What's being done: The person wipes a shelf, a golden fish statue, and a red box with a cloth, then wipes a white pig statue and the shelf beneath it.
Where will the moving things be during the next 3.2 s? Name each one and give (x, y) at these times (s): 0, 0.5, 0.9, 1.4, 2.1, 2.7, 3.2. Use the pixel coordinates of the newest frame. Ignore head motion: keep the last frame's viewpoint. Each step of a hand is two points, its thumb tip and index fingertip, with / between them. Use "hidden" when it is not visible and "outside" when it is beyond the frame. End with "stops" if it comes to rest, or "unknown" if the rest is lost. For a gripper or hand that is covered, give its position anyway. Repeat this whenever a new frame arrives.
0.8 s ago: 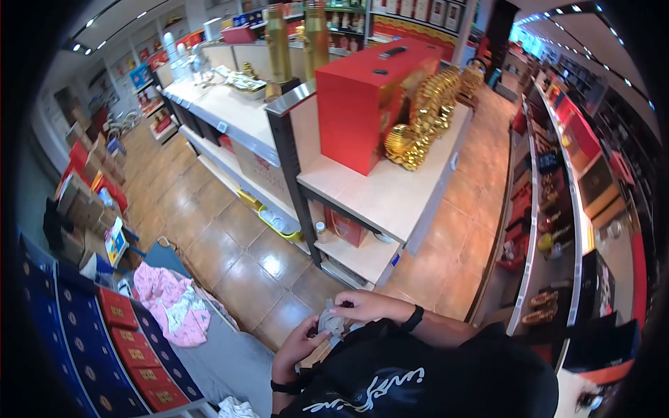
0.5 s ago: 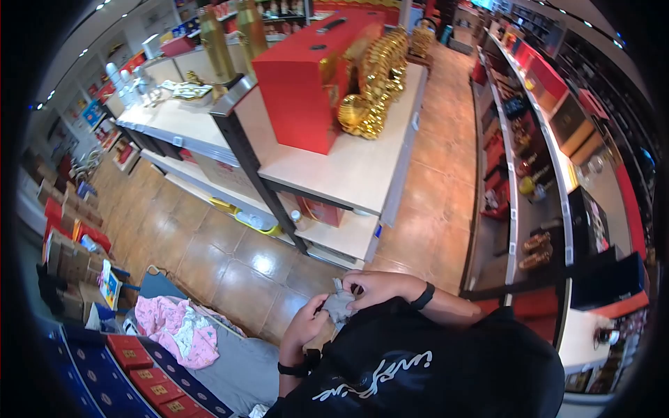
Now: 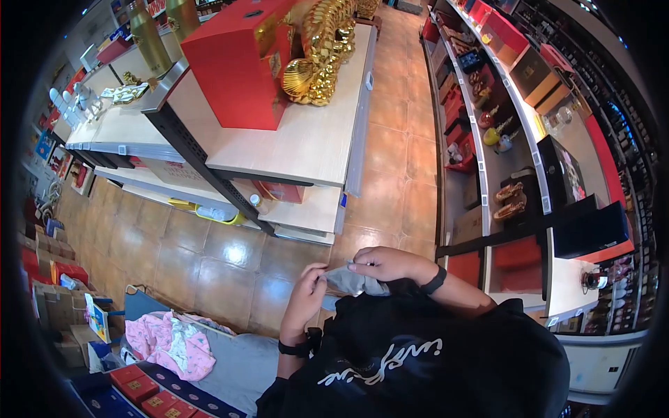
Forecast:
gray cloth: (348, 281) (359, 248) (384, 214) (407, 214) (404, 202) (417, 210) (413, 219)
left hand: (325, 276)/(327, 274) (349, 255)/(342, 255) (380, 228)/(370, 214) (412, 220)/(411, 213) (407, 218)/(407, 210) (489, 177)/(490, 164) (531, 192)/(533, 175)
right hand: (353, 271)/(358, 272) (369, 246)/(369, 245) (384, 202)/(366, 206) (404, 225)/(386, 206) (415, 222)/(407, 208) (430, 218)/(419, 204) (426, 225)/(414, 210)

